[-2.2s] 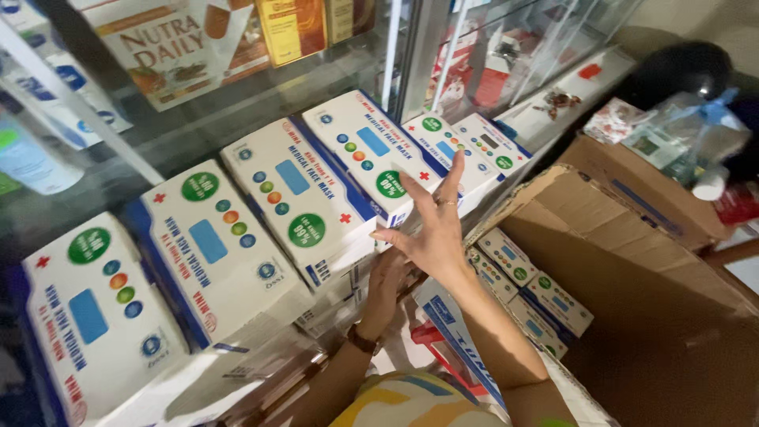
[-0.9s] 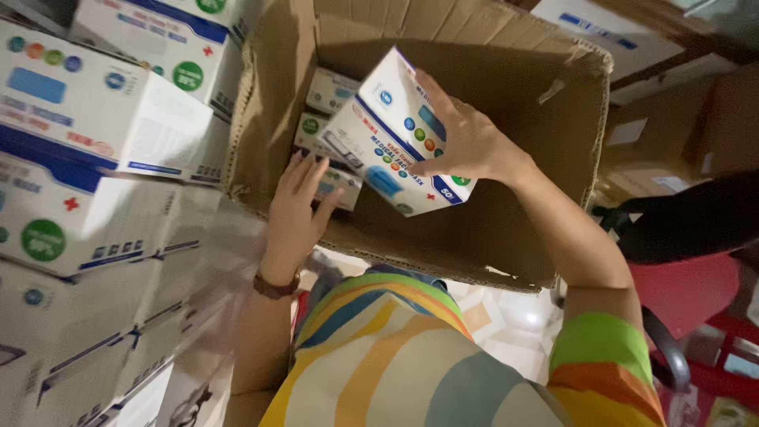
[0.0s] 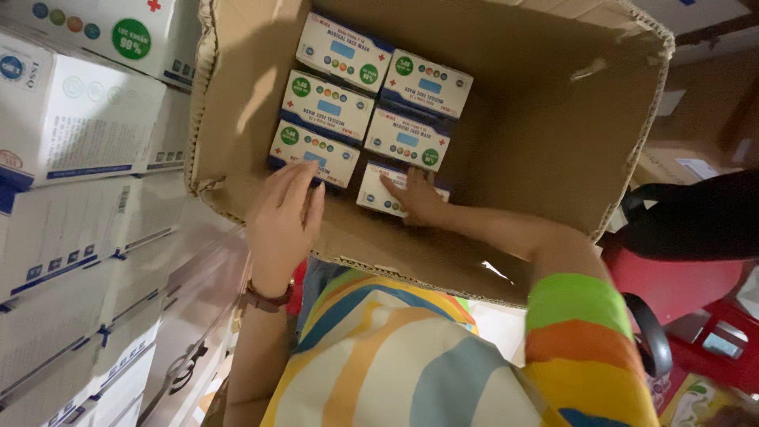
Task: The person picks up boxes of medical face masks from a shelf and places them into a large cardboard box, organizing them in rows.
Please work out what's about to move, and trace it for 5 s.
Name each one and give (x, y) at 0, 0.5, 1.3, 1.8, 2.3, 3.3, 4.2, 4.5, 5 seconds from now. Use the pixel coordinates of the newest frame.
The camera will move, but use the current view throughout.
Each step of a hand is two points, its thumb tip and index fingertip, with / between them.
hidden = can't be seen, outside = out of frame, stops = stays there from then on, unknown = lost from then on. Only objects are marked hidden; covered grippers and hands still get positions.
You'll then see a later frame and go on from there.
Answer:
white and blue face mask box: (398, 193) (387, 189) (388, 185) (407, 210) stops
white and blue face mask box: hidden hidden hidden hidden hidden outside (542, 200) (533, 138) (494, 151)
left hand: (318, 188)/(312, 164) (312, 187)/(305, 164) (315, 196)/(307, 174) (271, 205)/(262, 183) (138, 296)/(118, 283) (172, 286)/(173, 248) (366, 214)/(349, 154) (357, 201)/(352, 169) (335, 201)/(329, 178)
right hand: (404, 223)/(383, 178) (390, 206)/(372, 172) (387, 208)/(377, 170) (350, 179)/(338, 150) (53, 399)/outside (158, 363)/(139, 331) (502, 172)/(611, 66) (491, 130)/(557, 68) (466, 146)/(514, 121)

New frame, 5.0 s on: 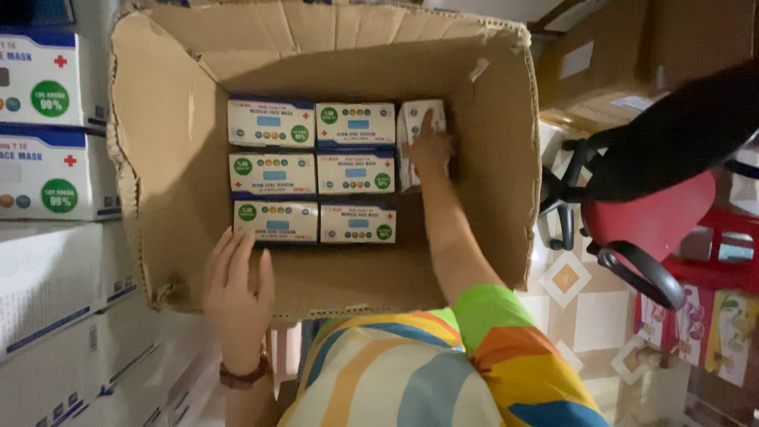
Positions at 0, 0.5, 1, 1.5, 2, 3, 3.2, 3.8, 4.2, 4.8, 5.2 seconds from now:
white and blue face mask box: outside outside outside outside outside outside outside outside outside (377, 230) (434, 208)
left hand: (263, 253)/(249, 235) (254, 256)/(239, 239) (255, 262)/(238, 244) (230, 298)/(215, 284) (167, 405)/(139, 405) outside outside outside/(155, 418) (203, 389)/(142, 377) (315, 297)/(300, 273) (302, 303)/(295, 282)
right hand: (401, 145)/(434, 106) (394, 154)/(425, 132) (387, 152)/(419, 126) (311, 153)/(318, 128) (199, 404)/outside outside outside outside outside/(225, 371) (417, 227)/(444, 124) (418, 214)/(426, 173)

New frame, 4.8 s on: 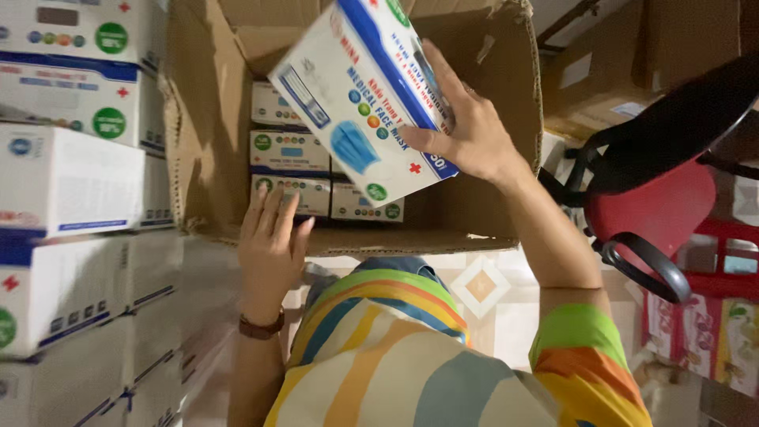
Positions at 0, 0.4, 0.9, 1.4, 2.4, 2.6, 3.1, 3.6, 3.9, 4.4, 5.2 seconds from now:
white and blue face mask box: (365, 101) (427, 154) (435, 196) (424, 197) (420, 200) (422, 205) (430, 207) stops
white and blue face mask box: outside outside outside outside outside outside outside outside outside outside (45, 380)
left hand: (309, 217)/(296, 192) (297, 225)/(291, 204) (294, 227)/(287, 206) (289, 226)/(284, 205) (282, 229)/(279, 210) (287, 233)/(280, 214) (255, 262)/(243, 244) (178, 338)/(144, 332) outside outside outside
right hand: (406, 140)/(435, 45) (413, 168)/(423, 134) (411, 182)/(427, 163) (400, 180)/(422, 169) (408, 198)/(421, 176) (397, 188)/(408, 171) (252, 206)/(225, 186) (105, 241)/(40, 236) (73, 376)/(36, 405) (113, 413)/outside outside/(2, 406)

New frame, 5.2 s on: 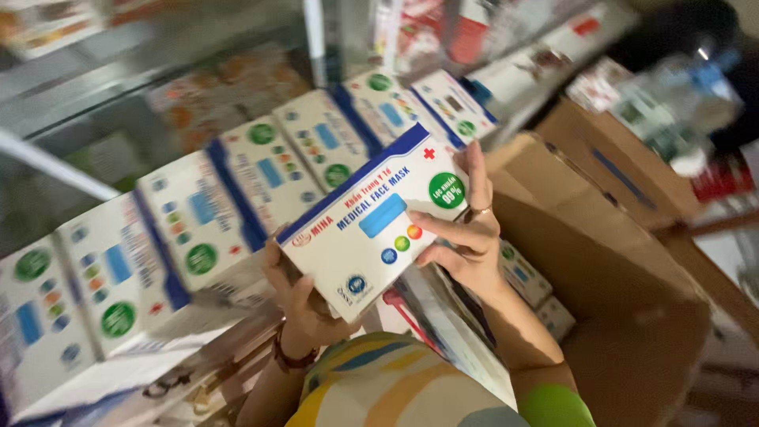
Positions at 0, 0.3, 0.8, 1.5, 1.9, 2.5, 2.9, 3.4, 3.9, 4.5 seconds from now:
white and blue face mask box: (374, 223) (437, 208) (499, 248) (416, 262) (402, 265) (402, 260) (414, 272) hidden hidden hidden
white and blue face mask box: (389, 109) (389, 109) (389, 109) (389, 109) (389, 109) (389, 109) (389, 109) (389, 109) (389, 109) (379, 121)
left hand: (370, 298)/(307, 272) (416, 270)/(400, 228) (472, 273)/(484, 220) (389, 247)/(406, 227) (384, 248)/(402, 229) (381, 249)/(399, 231) (396, 248)/(407, 232) (407, 251)/(409, 233) (420, 253)/(421, 237) (420, 253)/(418, 232)
right hand: (414, 263)/(416, 216) (471, 260)/(483, 217) (507, 293)/(502, 221) (406, 282)/(415, 240) (386, 280)/(402, 242) (382, 272)/(401, 244) (398, 269)/(409, 243) (415, 192)/(434, 163) (376, 186)/(410, 133) (391, 185)/(421, 145)

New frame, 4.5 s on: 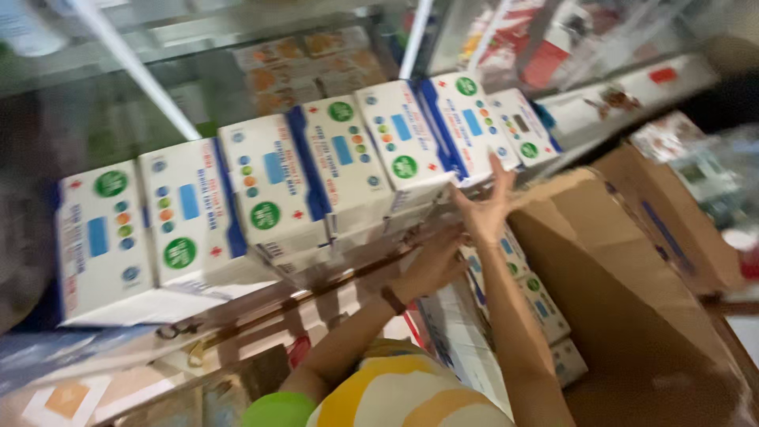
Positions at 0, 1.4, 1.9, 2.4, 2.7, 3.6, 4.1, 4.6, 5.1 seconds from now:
white and blue face mask box: (471, 127) (542, 229) (471, 236) (465, 238) (467, 238) (499, 248) stops
white and blue face mask box: (401, 136) (401, 136) (401, 136) (401, 136) (401, 136) (401, 136) (418, 134) (435, 160) (525, 173)
left hand: (468, 261)/(470, 239) (458, 235)/(466, 221) (451, 229)/(459, 220) (453, 229)/(460, 221) (452, 233)/(458, 224) (397, 242)/(396, 220) (395, 244)/(392, 216) (404, 225)/(412, 209) (469, 253)/(455, 208)
right hand: (453, 189)/(493, 155) (520, 268)/(546, 235) (459, 269)/(470, 233) (450, 268)/(466, 238) (459, 255)/(477, 235) (419, 201)/(429, 170) (405, 200)/(432, 151) (436, 209)/(468, 170) (508, 266)/(572, 207)

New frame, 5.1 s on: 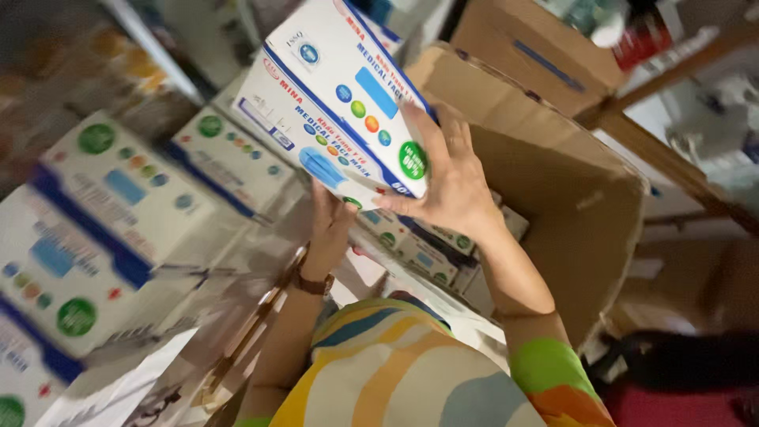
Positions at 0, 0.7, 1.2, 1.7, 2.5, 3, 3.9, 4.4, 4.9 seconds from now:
white and blue face mask box: (338, 104) (467, 135) (415, 143) (411, 143) (410, 154) stops
white and blue face mask box: (125, 190) (125, 190) (125, 190) (125, 190) (125, 190) (125, 190) (96, 189) (108, 177) (227, 132)
left hand: (352, 204)/(321, 162) (377, 200)/(378, 181) (368, 201)/(369, 184) (369, 203)/(370, 186) (359, 205)/(362, 188) (281, 227)/(262, 213) (251, 239)/(263, 225) (239, 238)/(262, 221) (287, 222)/(280, 198)
right hand: (385, 204)/(415, 116) (467, 167)/(481, 127) (415, 180)/(425, 147) (418, 175)/(420, 149) (418, 131)/(423, 114) (292, 190)/(269, 173) (211, 219)/(174, 167) (186, 233)/(151, 147) (293, 233)/(285, 120)

